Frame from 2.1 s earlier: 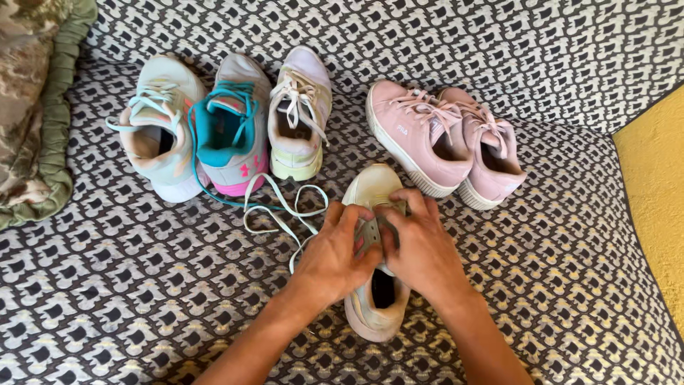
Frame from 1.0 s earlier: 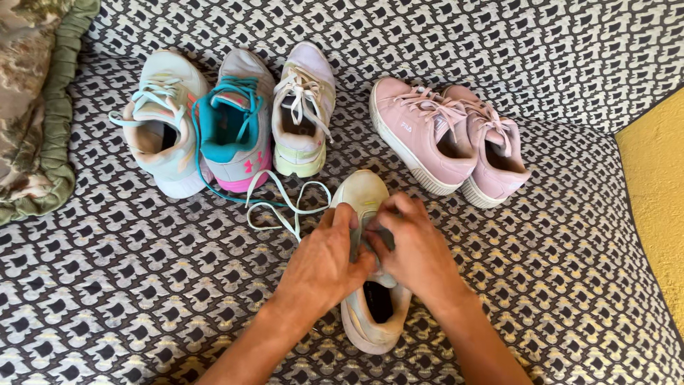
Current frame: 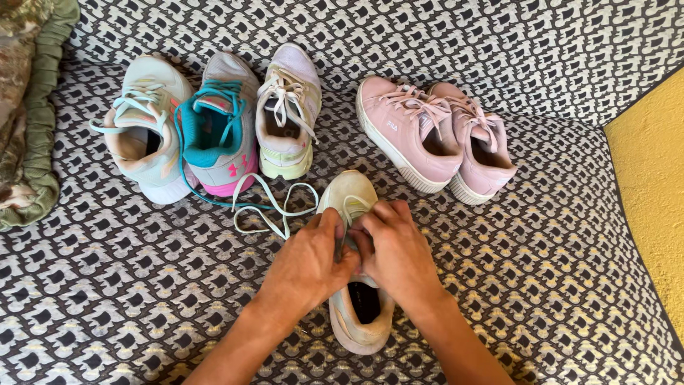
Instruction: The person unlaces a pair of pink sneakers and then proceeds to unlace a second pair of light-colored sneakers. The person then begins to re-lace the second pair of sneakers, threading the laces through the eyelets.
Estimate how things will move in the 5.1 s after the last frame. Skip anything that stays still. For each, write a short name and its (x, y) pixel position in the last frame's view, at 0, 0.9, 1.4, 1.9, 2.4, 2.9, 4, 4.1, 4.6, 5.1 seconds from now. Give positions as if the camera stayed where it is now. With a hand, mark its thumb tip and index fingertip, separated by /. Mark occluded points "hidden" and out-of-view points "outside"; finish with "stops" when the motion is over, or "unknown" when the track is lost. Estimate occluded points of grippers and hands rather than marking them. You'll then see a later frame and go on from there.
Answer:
pale mint shoelace: (284, 210) (283, 209) (351, 216) (344, 213) (354, 217) (351, 203) (387, 205) (390, 205) (303, 197) (354, 222)
left hand: (350, 250)/(333, 233) (351, 253)/(334, 232) (351, 252)/(330, 234) (354, 254)/(328, 223) (358, 250)/(334, 230) (340, 233)/(333, 216) (352, 249)/(338, 222) (358, 239)/(349, 210) (361, 246)/(347, 223) (348, 224)/(344, 218)
right hand: (357, 237)/(359, 227) (357, 229)/(353, 201) (404, 203)/(398, 197) (355, 234)/(355, 221) (427, 190)/(420, 191) (425, 192)/(412, 196) (433, 186)/(435, 180) (431, 190)/(442, 175) (369, 240)/(368, 207) (370, 234)/(369, 222)

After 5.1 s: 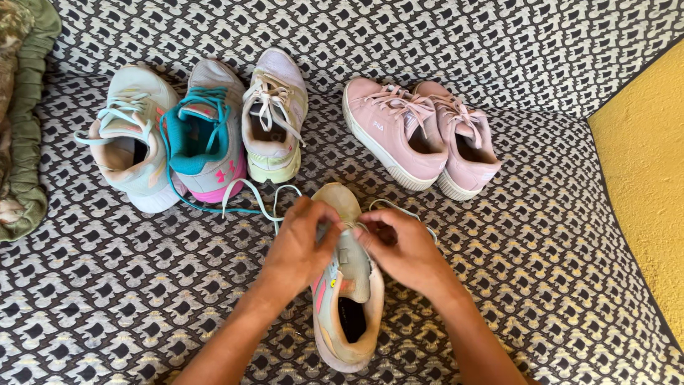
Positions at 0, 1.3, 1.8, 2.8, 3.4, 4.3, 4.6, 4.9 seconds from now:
light grey sneaker with pink stripes: (346, 276) (341, 278) (342, 278) (346, 275) (333, 274) stops
pale mint shoelace: (344, 225) (326, 236) (331, 232) (371, 207) (392, 208) (426, 226) (373, 239) (357, 234)
left hand: (338, 227)/(335, 221) (328, 245)/(310, 221) (334, 244)/(325, 226) (358, 237)/(362, 210) (318, 246)/(321, 235) (305, 252)/(324, 241) (308, 253)/(329, 244) (336, 256)/(301, 250)
right hand: (360, 236)/(359, 224) (338, 236)/(347, 227) (341, 231)/(349, 224) (421, 218)/(396, 214) (593, 166)/(595, 146) (671, 175)/(659, 177) (470, 174)/(458, 165) (410, 196)/(392, 188)

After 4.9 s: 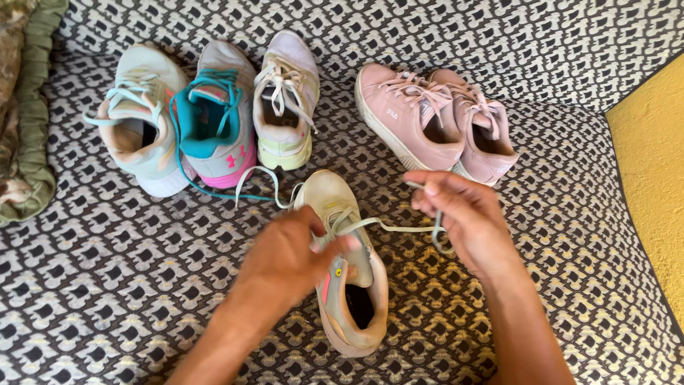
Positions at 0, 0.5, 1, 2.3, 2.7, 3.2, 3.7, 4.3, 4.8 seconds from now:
light grey sneaker with pink stripes: (344, 264) (348, 265) (353, 260) (351, 248) (350, 252) (359, 252) (361, 252) (362, 256) (359, 259)
pale mint shoelace: (374, 222) (337, 221) (342, 217) (301, 194) (297, 221) (295, 211) (260, 207) (265, 208) (259, 208)
left hand: (351, 244)/(316, 236) (328, 254)/(320, 225) (327, 241)/(336, 222) (199, 170)/(205, 160) (247, 207)/(254, 163) (210, 201)/(217, 194) (333, 222)/(334, 217) (344, 221)/(347, 215) (340, 226)/(334, 220)
right hand: (431, 186)/(411, 177) (345, 228)/(339, 211) (346, 225)/(350, 202) (383, 233)/(384, 204) (365, 236)/(384, 200) (388, 235)/(402, 211) (383, 237)/(390, 210) (368, 221)/(364, 208) (359, 228)/(360, 218)

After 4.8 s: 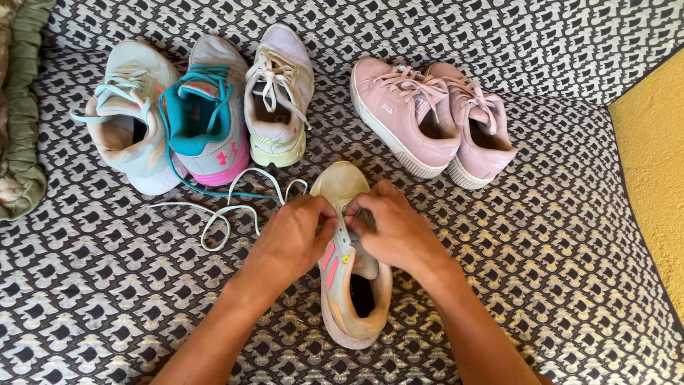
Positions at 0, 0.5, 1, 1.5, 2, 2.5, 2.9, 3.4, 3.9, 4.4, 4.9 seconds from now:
light grey sneaker with pink stripes: (352, 257) (350, 256) (349, 255) (352, 266) (351, 266) (352, 271) (355, 268) (363, 253) (362, 250) (353, 264) (352, 268)
pale mint shoelace: (248, 206) (247, 206) (240, 207) (243, 208) (243, 207) (248, 207) (246, 208) (278, 197) (243, 183) (257, 201) (255, 204)
left hand: (331, 223)/(325, 218) (330, 226)/(321, 222) (333, 220)/(322, 219) (334, 224)/(326, 230) (330, 231)/(324, 227) (330, 250)/(318, 239) (330, 230)/(320, 225) (220, 157)/(230, 153) (247, 182)/(261, 183) (327, 224)/(345, 196) (334, 237)/(361, 219)
right hand: (351, 225)/(352, 215) (350, 207)/(365, 200) (371, 201)/(364, 192) (350, 233)/(349, 225) (346, 231)/(347, 226) (351, 237)/(361, 212) (372, 235)/(375, 214) (389, 229)/(380, 208) (387, 221)/(389, 203) (373, 228)/(368, 219) (372, 230)/(367, 225)

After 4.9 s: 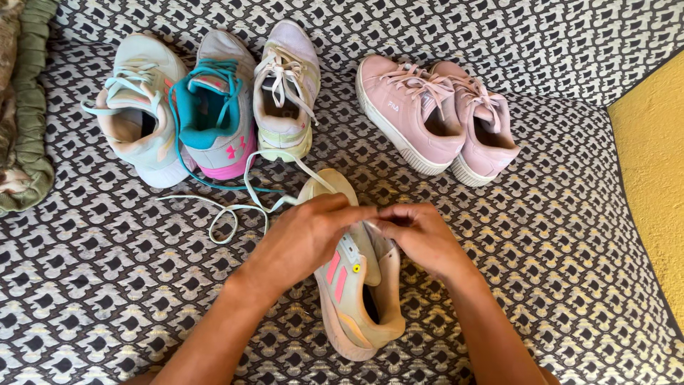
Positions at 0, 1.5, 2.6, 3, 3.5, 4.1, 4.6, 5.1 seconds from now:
light grey sneaker with pink stripes: (355, 265) (341, 269) (338, 268) stops
pale mint shoelace: (260, 200) (259, 204) (255, 201) (254, 201) (345, 222) (335, 215) (340, 219) (342, 219)
left hand: (338, 234)/(365, 216) (342, 236)/(346, 231) (340, 230)/(337, 218) (348, 245)/(337, 207) (312, 198)/(299, 179) (318, 213)/(319, 161) (321, 208)/(314, 170) (325, 219)/(326, 197)
right hand: (375, 228)/(370, 222) (369, 231)/(362, 229) (363, 226)/(358, 224) (381, 224)/(377, 219) (511, 180)/(514, 169) (371, 232)/(367, 225) (410, 246)/(404, 244) (401, 235)/(394, 228)

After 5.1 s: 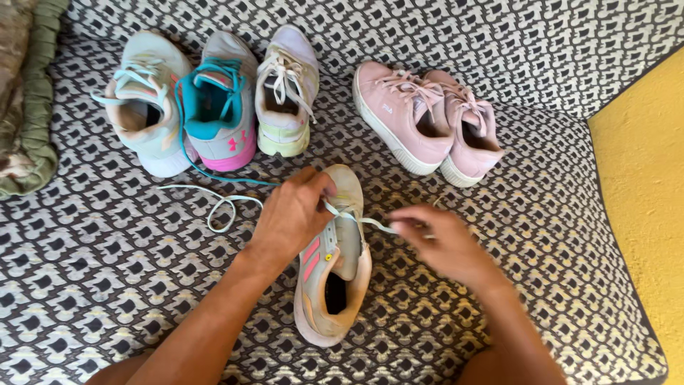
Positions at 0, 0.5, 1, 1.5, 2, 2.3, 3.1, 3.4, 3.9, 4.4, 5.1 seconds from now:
light grey sneaker with pink stripes: (332, 257) (334, 260) (334, 262) (332, 263) (336, 262) (328, 270) (323, 267) (323, 268) (336, 252) (335, 250) (336, 244)
pale mint shoelace: (340, 214) (341, 215) (340, 217) (343, 220) (360, 225) (363, 234) (350, 230) (363, 248) (418, 201) (410, 215) (378, 206)
left hand: (325, 213)/(326, 192) (324, 213)/(333, 205) (327, 212)/(328, 209) (335, 212)/(323, 205) (353, 230)/(350, 223) (355, 229)/(351, 225) (345, 207)/(336, 207) (357, 256)/(346, 244) (347, 216)/(357, 198) (365, 216)/(371, 198) (340, 183)/(346, 166)
right hand: (396, 230)/(389, 224) (381, 223)/(377, 225) (360, 227)/(363, 218) (367, 236)/(367, 231) (368, 232)/(371, 225) (369, 228)/(365, 235) (372, 226)/(368, 241) (366, 247)/(366, 240) (558, 169)/(561, 163) (564, 183)/(576, 164) (453, 161)/(448, 153)

